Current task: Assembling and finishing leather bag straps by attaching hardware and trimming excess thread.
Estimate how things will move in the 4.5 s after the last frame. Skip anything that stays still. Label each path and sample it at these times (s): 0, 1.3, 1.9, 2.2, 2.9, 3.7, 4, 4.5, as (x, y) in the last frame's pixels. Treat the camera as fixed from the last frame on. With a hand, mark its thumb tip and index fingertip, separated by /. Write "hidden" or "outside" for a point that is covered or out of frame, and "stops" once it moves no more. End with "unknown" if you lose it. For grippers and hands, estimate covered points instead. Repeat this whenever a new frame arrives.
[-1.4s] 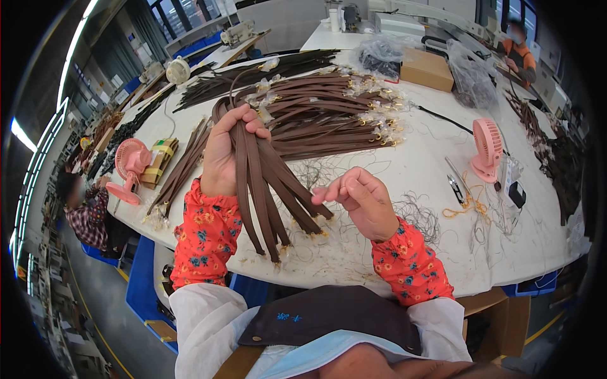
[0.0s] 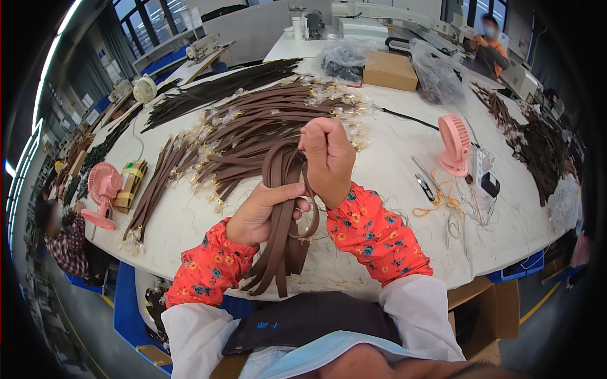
bundle of brown leather straps: (283, 201) (300, 196) (298, 199) (300, 201) (304, 206) (314, 210) stops
black thread snips: (425, 188) (425, 188) (422, 184) (422, 187) (427, 192) (347, 213) stops
left hand: (299, 186)/(304, 185) (321, 197)/(321, 181) (319, 202)/(312, 186) (323, 211)/(317, 193) (324, 213)/(319, 199) (333, 220)/(326, 206) stops
right hand: (310, 128)/(306, 128) (317, 212)/(321, 209) (422, 191)/(424, 183) (425, 197)/(430, 188) (431, 196)/(426, 186) (350, 223)/(353, 208) stops

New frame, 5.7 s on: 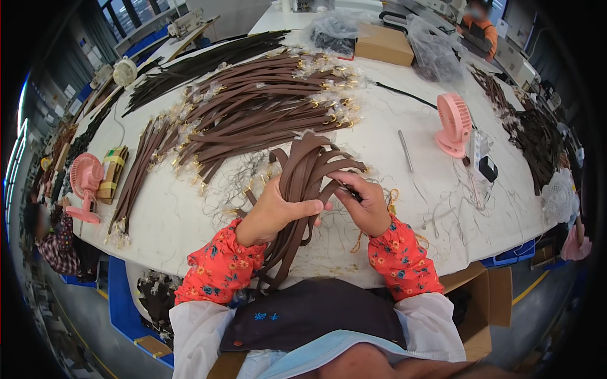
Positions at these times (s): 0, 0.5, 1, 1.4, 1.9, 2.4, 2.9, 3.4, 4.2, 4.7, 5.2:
black thread snips: (350, 190) (353, 192) (341, 186) (353, 194) (348, 197) (342, 199) (348, 202) (343, 205) (365, 195) (353, 203) (358, 207)
right hand: (336, 194)/(333, 174) (348, 196)/(360, 188) (327, 192)/(334, 176) (346, 200)/(350, 181) unknown

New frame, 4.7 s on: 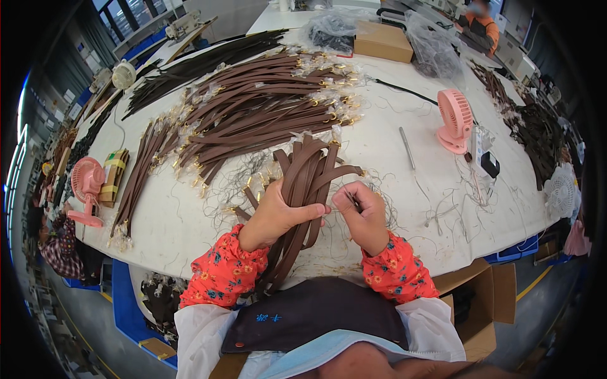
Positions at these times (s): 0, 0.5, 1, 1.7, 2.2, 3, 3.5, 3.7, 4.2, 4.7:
black thread snips: (355, 202) (359, 206) (375, 200) (341, 204) (340, 203) (352, 201) (348, 204) (340, 207) stops
right hand: (334, 197)/(338, 199) (340, 199)/(342, 198) (356, 194)/(358, 182) (337, 206)/(340, 191) (336, 205)/(340, 189) (342, 203)/(346, 189) (338, 206)/(343, 190) (335, 211)/(340, 194) stops

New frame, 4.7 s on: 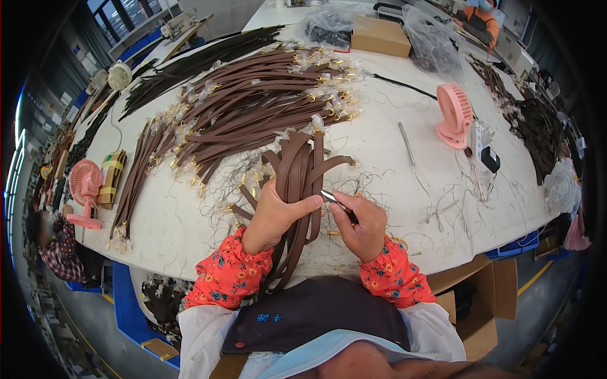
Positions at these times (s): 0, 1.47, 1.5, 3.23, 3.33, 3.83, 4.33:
black thread snips: (340, 206) (358, 202) (358, 203) (336, 205) (336, 205) (336, 204) (347, 205)

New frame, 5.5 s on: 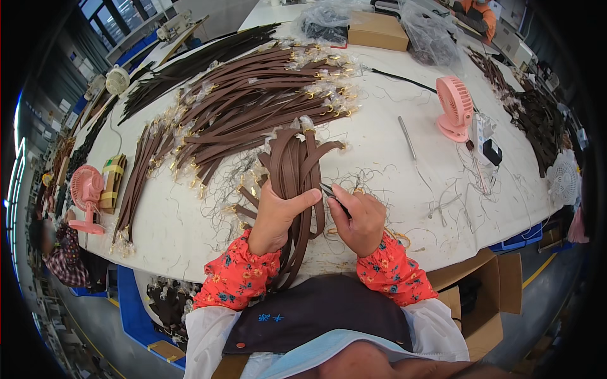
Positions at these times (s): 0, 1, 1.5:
bundle of brown leather straps: (292, 189) (283, 190) (169, 145)
black thread snips: (337, 200) (387, 187) (384, 213)
left hand: (319, 192)/(309, 169) (305, 184)/(303, 163) (142, 112)/(152, 85)
right hand: (332, 200)/(336, 185) (373, 182)/(371, 170) (384, 220)/(374, 213)

